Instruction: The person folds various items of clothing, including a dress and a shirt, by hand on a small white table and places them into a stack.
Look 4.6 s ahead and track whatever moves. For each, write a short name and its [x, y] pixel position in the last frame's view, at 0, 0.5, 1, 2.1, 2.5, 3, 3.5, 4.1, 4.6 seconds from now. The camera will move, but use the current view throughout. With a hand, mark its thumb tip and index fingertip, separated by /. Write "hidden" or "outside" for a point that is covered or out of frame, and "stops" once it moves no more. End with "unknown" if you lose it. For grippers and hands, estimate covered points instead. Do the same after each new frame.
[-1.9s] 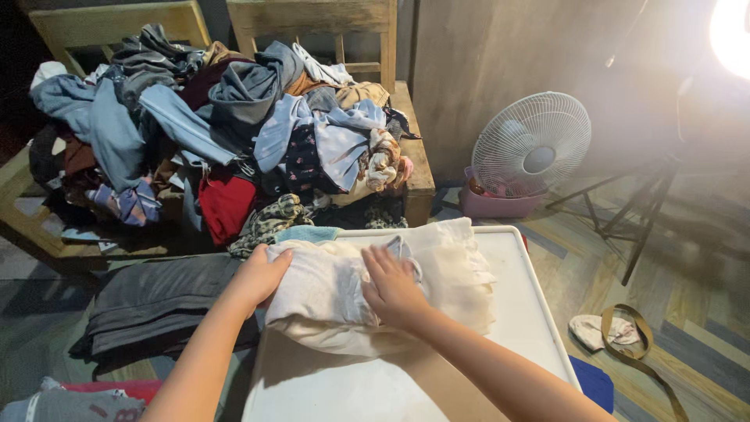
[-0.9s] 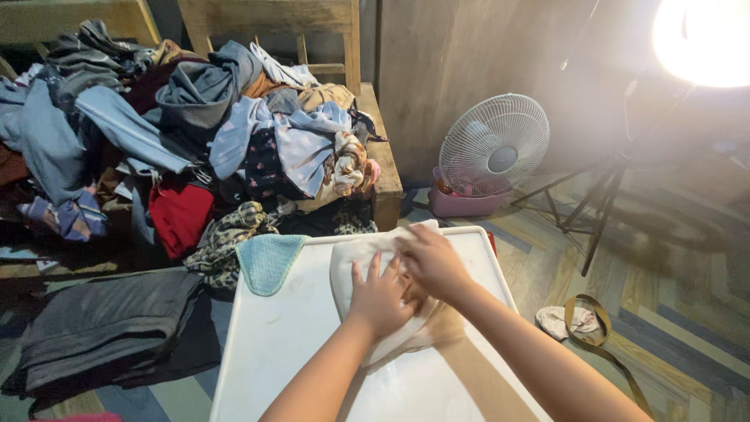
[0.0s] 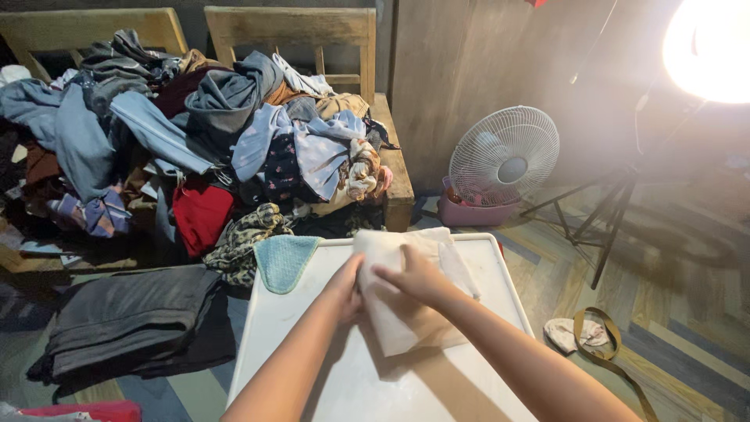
cream white garment: [412, 291] [391, 256] [387, 303] [391, 302] [333, 258] [87, 333] outside outside outside
left hand: [361, 256]/[379, 262] [354, 235]/[339, 215] [384, 270]/[369, 250] [344, 281]/[338, 272] [285, 254]/[316, 250] outside/[57, 301] outside outside [165, 327]/[122, 296]
right hand: [384, 276]/[404, 243] [435, 242]/[414, 246] [400, 247]/[393, 227] [405, 265]/[398, 266] [374, 199]/[365, 204] [184, 225]/[180, 244] [56, 373]/[65, 373] [39, 361]/[31, 350] [192, 262]/[187, 255]

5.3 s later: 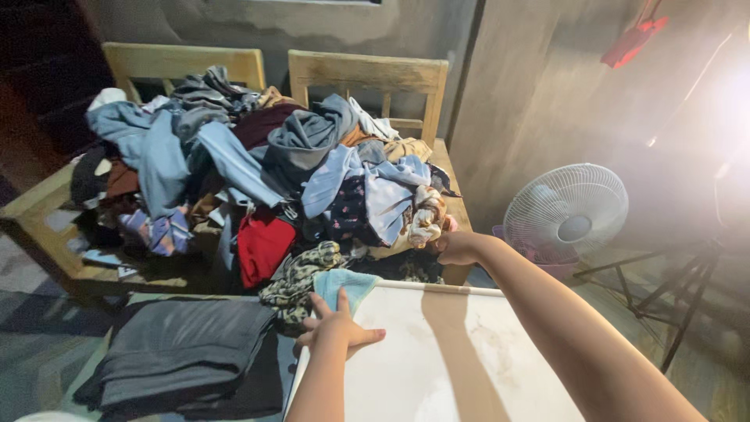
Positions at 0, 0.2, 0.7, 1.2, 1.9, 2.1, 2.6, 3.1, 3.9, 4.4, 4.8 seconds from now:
brown and white patterned cloth: [427, 218] [425, 214] [423, 211] [468, 184] [663, 304] outside outside hidden hidden hidden hidden
dark floral dress with white top and blue lining: [357, 199] [357, 199] [357, 199] hidden hidden hidden hidden hidden [363, 196] [373, 198] [371, 273]
left hand: [385, 337]/[339, 285] [384, 335]/[338, 286] [381, 330]/[335, 282] [383, 342]/[338, 289] [511, 252]/[517, 264] [716, 258]/outside [662, 369]/[637, 361] [444, 339]/[430, 295] [390, 347]/[353, 290] [390, 352]/[351, 294] [390, 363]/[358, 314]
right hand: [442, 259]/[440, 256] [428, 243]/[426, 236] [410, 234]/[417, 219] [505, 132]/[496, 139] [693, 261]/[652, 222] [741, 327]/[732, 266] outside [571, 306]/[561, 286] [376, 248]/[369, 228] [416, 186]/[407, 190] [391, 382]/[380, 373]

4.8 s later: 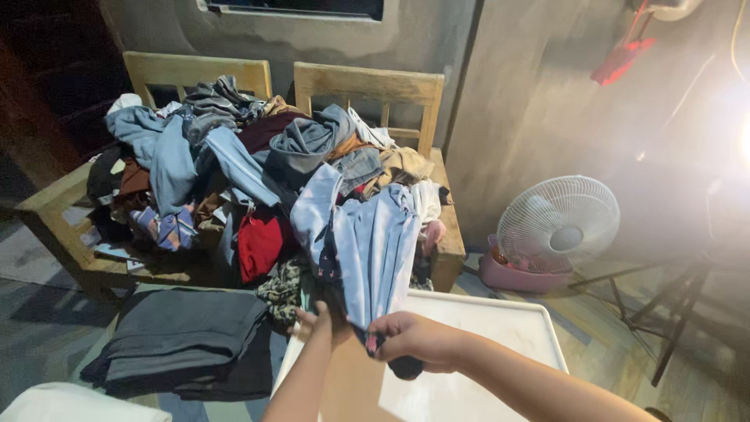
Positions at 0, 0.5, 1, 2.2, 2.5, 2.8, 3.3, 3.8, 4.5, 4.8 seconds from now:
dark floral dress with white top and blue lining: [363, 258] [376, 242] [381, 245] [436, 400] [427, 401] [410, 390] [417, 380] [442, 363] [425, 369] [429, 349]
left hand: [382, 348]/[355, 304] [380, 185]/[378, 187] [380, 132]/[384, 137] [348, 355]/[359, 350] [346, 363]/[367, 337] [330, 380]/[336, 374] [424, 236]/[432, 255] [426, 220]/[415, 199] [372, 280]/[373, 280] [341, 245]/[327, 226]
right hand: [379, 358]/[370, 350] [415, 289]/[401, 280] [462, 231]/[444, 233] [534, 297]/[524, 296] [501, 399]/[494, 366] [468, 315]/[456, 297] [417, 364]/[424, 337] [584, 256]/[570, 259] [499, 291]/[487, 274] [555, 270]/[541, 261]

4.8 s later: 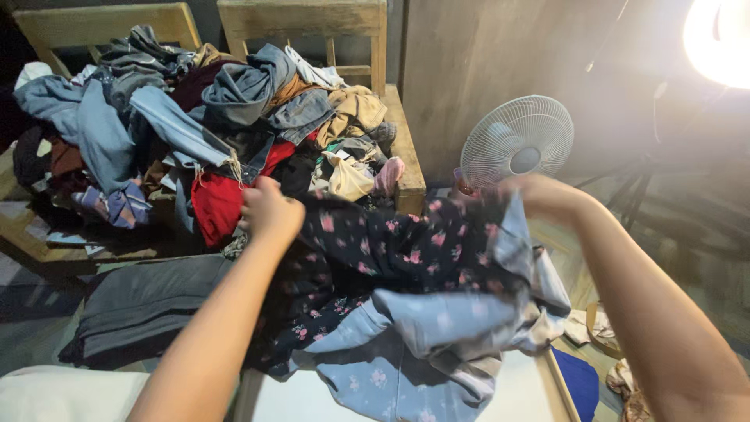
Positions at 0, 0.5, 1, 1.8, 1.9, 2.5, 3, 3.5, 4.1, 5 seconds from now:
dark floral dress with white top and blue lining: [393, 287] [378, 300] [371, 299] [365, 308] [366, 305] [393, 303] [407, 298] [403, 300] [383, 322] [392, 276]
left hand: [292, 200]/[273, 183] [429, 360]/[430, 324] [396, 392]/[383, 380] [402, 298]/[402, 274] [409, 285]/[408, 269] [402, 211]/[396, 219] [380, 164]/[392, 166] [365, 159]/[384, 163] [403, 246]/[404, 237] [366, 144]/[365, 146]
right hand: [505, 194]/[492, 187] [426, 301]/[419, 264] [498, 247]/[474, 231] [477, 314]/[475, 305] [454, 300]/[456, 294] [483, 219]/[468, 218] [461, 228]/[456, 203] [444, 251]/[446, 247] [433, 299]/[439, 287] [498, 113]/[492, 123]

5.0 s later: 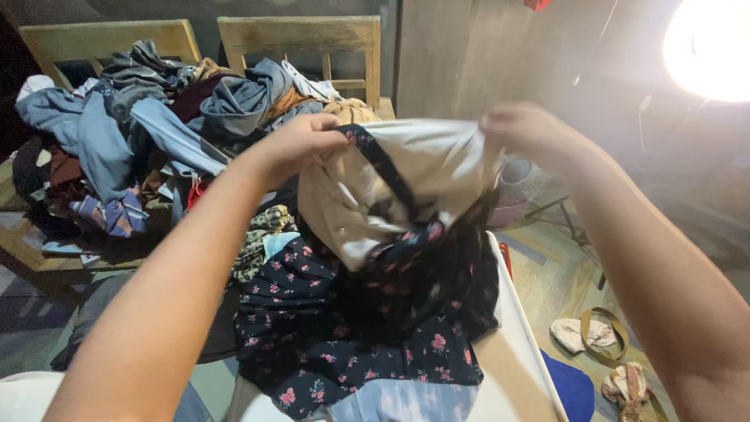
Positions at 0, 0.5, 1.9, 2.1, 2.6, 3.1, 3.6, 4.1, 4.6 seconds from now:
dark floral dress with white top and blue lining: [381, 275] [381, 296] [384, 294] [386, 292] [384, 293] [389, 280] [365, 297] [364, 232] [367, 243]
left hand: [356, 148]/[355, 151] [377, 177]/[383, 159] [380, 187]/[396, 180] [368, 196]/[391, 163] [387, 163]/[411, 171] [392, 187]/[395, 182] [371, 189]/[384, 202] [308, 73]/[385, 105] [363, 137]/[378, 145]
right hand: [481, 119]/[477, 130] [433, 203]/[437, 198] [427, 177]/[421, 157] [422, 223]/[414, 219] [432, 198]/[427, 187] [451, 164]/[435, 162] [464, 262]/[455, 266] [463, 174]/[456, 165] [451, 121]/[444, 121]

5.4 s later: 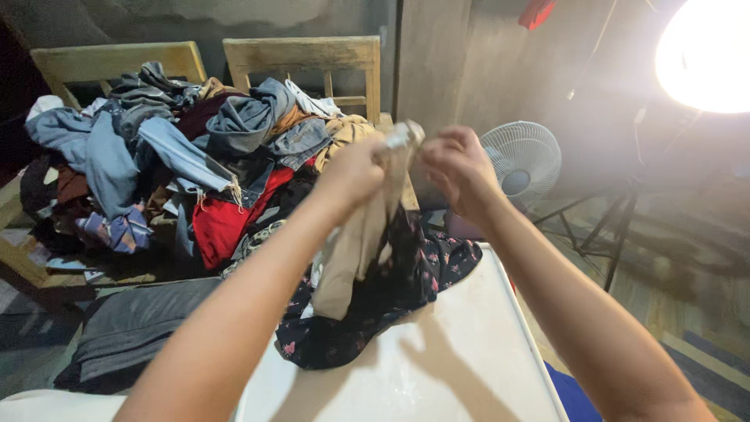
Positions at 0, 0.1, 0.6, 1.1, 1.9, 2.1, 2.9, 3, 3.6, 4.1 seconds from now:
dark floral dress with white top and blue lining: [369, 270] [365, 261] [369, 207] [392, 215] [380, 203] [387, 188] [388, 185] [404, 179] [379, 181] [334, 250]
left hand: [387, 164]/[389, 154] [378, 138]/[382, 129] [228, 79]/[228, 48] [186, 131]/[198, 134] [203, 65]/[202, 54] [183, 71]/[202, 88] [202, 84]/[199, 81] [196, 80]/[190, 83] [163, 93]/[165, 95] [348, 355]/[339, 324]
right hand: [436, 156]/[445, 138] [418, 211]/[430, 177] [484, 189]/[497, 169] [544, 125]/[515, 121] [499, 199]/[499, 193] [527, 153]/[519, 137] [511, 135]/[504, 127] [506, 91]/[498, 84] [476, 51]/[478, 46] [386, 296]/[392, 261]

